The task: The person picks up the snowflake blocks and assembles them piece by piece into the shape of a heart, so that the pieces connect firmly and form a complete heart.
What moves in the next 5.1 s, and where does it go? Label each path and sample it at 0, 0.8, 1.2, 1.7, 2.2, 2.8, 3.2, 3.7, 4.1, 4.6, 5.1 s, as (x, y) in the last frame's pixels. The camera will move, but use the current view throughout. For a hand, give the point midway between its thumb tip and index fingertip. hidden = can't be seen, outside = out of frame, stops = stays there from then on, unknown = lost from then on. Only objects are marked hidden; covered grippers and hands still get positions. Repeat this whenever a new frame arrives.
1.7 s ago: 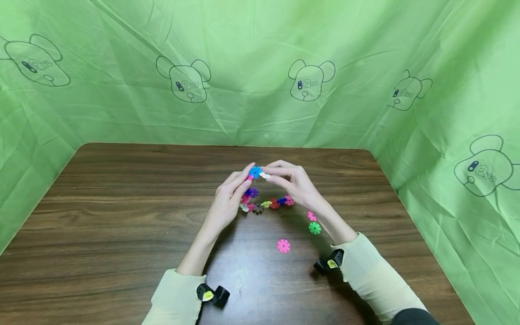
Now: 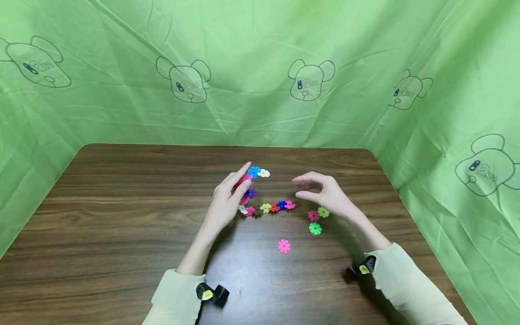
lime yellow snowflake block: (323, 211) (323, 211) (322, 212) (324, 210) (310, 192) (286, 179) (279, 179) (278, 179) (274, 180) stops
left hand: (248, 172) (248, 171) (248, 171) (249, 172) (251, 174) (256, 180) stops
right hand: (294, 189) (318, 212) (321, 213) (323, 211) (310, 192) (285, 177) (279, 178) (278, 178) (274, 180) (270, 180) (278, 179)

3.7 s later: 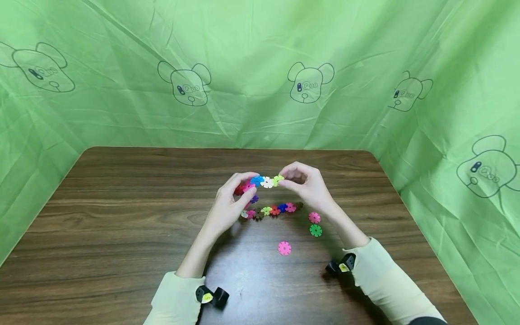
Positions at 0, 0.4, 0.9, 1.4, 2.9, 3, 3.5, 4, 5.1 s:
pink snowflake block: (314, 218) (314, 218) (314, 218) (314, 218) (314, 218) (313, 217) (315, 216) (311, 201) (284, 183)
right hand: (278, 180) (274, 181) (270, 182) (278, 181) (311, 218) (311, 219) (314, 219) (309, 201) (282, 183)

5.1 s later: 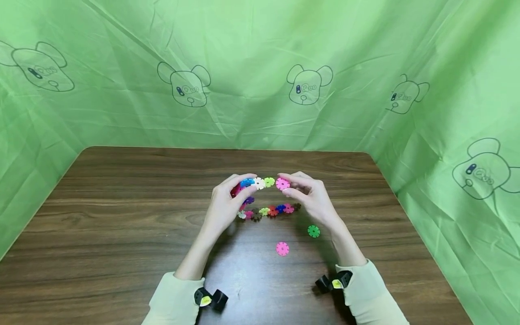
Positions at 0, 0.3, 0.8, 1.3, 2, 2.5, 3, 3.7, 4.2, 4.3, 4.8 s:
green snowflake block: (314, 231) (314, 231) (314, 231) (314, 231) (314, 231) (314, 231) (314, 231) (312, 230) (311, 218) (308, 212) (296, 190)
right hand: (280, 184) (278, 183) (275, 184) (277, 184) (281, 179) (297, 194) (304, 221) (312, 233) (311, 218) (309, 212) (297, 190)

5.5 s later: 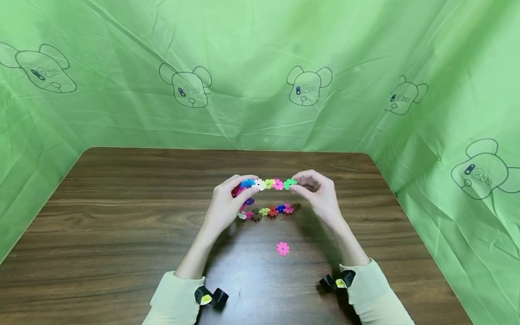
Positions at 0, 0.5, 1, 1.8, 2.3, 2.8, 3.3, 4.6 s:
left hand: (257, 184) (258, 184) (259, 185) (256, 184) (261, 180) (273, 184) (274, 185) (276, 181)
right hand: (291, 184) (290, 184) (291, 185) (290, 187) (290, 185) (288, 184) (285, 184) (289, 212)

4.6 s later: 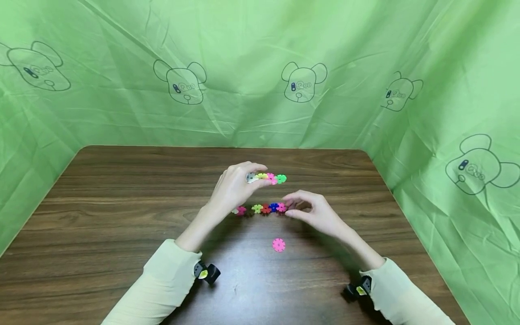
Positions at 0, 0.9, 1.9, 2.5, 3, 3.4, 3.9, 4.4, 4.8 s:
pink snowflake block: (279, 245) (277, 243) (283, 217) (293, 188) (295, 180) (292, 181) stops
right hand: (283, 208) (274, 248) (281, 216) (291, 188) (293, 180) (289, 181) (287, 180) (288, 177) (282, 198)

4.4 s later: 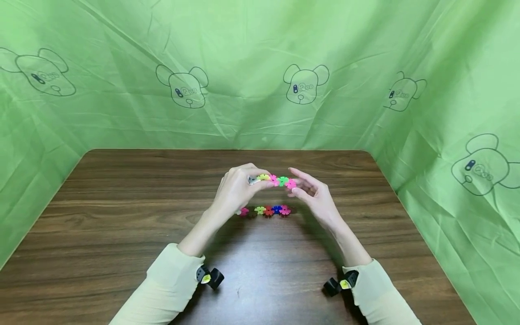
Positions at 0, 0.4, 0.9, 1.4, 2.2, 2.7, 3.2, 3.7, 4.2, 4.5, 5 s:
multicolored snowflake block chain: (248, 199) (248, 198) (248, 199) (245, 200) (261, 206) stops
lime yellow snowflake block: (264, 177) (264, 178) (264, 179) (259, 176) (247, 181) (244, 188) (243, 191) stops
pink snowflake block: (274, 180) (274, 180) (275, 180) (269, 176) (253, 177) (249, 184) (247, 185) hidden hidden hidden hidden
green snowflake block: (284, 181) (284, 181) (284, 181) (278, 176) (261, 169) (255, 177) (252, 177) (247, 176) stops
pink snowflake block: (292, 184) (291, 184) (291, 185) (287, 178) (270, 164) (263, 169) (259, 169) stops
left hand: (273, 181) (273, 181) (273, 182) (266, 178) (255, 179) (253, 184) (254, 178) (253, 174) (254, 174) (254, 172) (254, 169)
right hand: (290, 180) (285, 200) (277, 212) (279, 202) (289, 168) (281, 163) (270, 161) (264, 161) stops

